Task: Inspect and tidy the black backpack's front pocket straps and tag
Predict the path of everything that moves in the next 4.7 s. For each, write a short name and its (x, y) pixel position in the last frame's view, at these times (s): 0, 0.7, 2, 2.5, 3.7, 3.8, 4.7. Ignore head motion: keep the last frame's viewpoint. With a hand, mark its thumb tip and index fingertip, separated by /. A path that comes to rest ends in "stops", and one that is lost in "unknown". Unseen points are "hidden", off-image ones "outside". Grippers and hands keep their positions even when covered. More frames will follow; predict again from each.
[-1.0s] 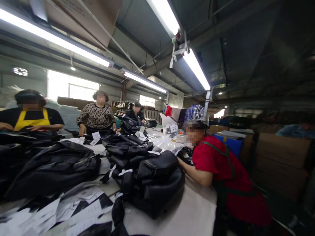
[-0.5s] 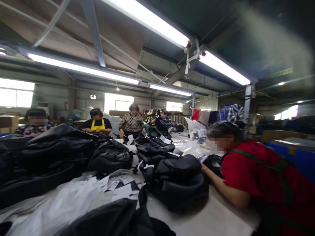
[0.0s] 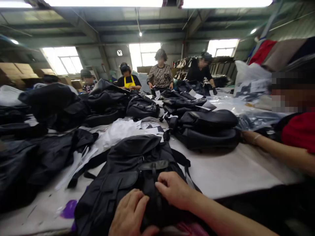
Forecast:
left hand: (153, 226)/(149, 198) (152, 214)/(151, 180) (148, 175)/(155, 172) (162, 206)/(158, 201) (161, 198)/(160, 202) (161, 197)/(160, 203) (161, 194)/(162, 196)
right hand: (157, 185)/(160, 191) (162, 204)/(155, 199) (166, 187)/(166, 196) (162, 176)/(162, 186) (168, 169)/(168, 177) (168, 168)/(168, 176) (166, 164)/(167, 168)

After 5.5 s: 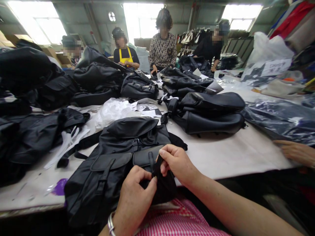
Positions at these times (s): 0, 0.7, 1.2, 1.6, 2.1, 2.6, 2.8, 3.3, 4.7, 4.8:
left hand: (154, 176)/(152, 182) (149, 182)/(152, 184) (148, 193)/(153, 191) (150, 196)/(152, 194) (149, 198)/(153, 193) (149, 198)/(152, 200) (149, 198)/(153, 197) (149, 197)/(152, 198) (149, 185)/(150, 191) (148, 185)/(149, 187)
right hand: (158, 150)/(159, 157) (167, 218)/(164, 213) (161, 198)/(162, 201) (153, 172)/(155, 178) (156, 174)/(158, 183) (154, 174)/(156, 181) (156, 176)/(159, 184) (160, 184)/(160, 188) (156, 188)/(161, 191) (158, 190)/(160, 193)

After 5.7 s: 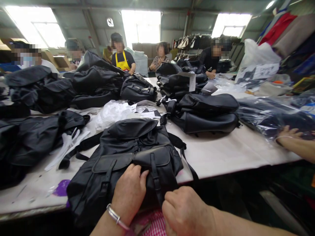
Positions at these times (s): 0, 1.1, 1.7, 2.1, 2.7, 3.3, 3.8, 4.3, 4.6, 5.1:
black backpack with two front pockets: (129, 164) (132, 161) (131, 159) (130, 159) (132, 149) (138, 145) (135, 147) (133, 150) (136, 147) (135, 145)
left hand: (144, 170)/(144, 176) (83, 172)/(80, 170) (69, 179)/(80, 168) (74, 175)/(83, 166) (103, 130)/(103, 128) (129, 146)/(133, 133) (127, 135)/(130, 137) (130, 131)/(130, 134) (133, 132)/(131, 135) (129, 128)/(128, 138)
right hand: (164, 213)/(168, 217) (177, 151)/(178, 143) (177, 155)/(174, 153) unknown

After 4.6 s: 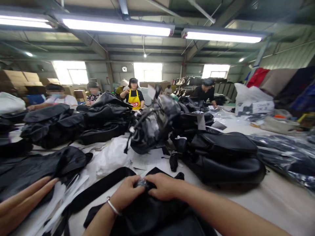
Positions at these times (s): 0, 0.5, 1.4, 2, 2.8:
black backpack with two front pockets: (150, 215) (148, 210) (153, 210) (155, 208) (154, 220)
black and white paper hang tag: hidden hidden hidden (150, 154) (145, 164)
left hand: (145, 188)/(143, 191) (142, 182)/(139, 195) (143, 190)/(138, 200) (140, 191)/(140, 192) (139, 193)/(142, 183)

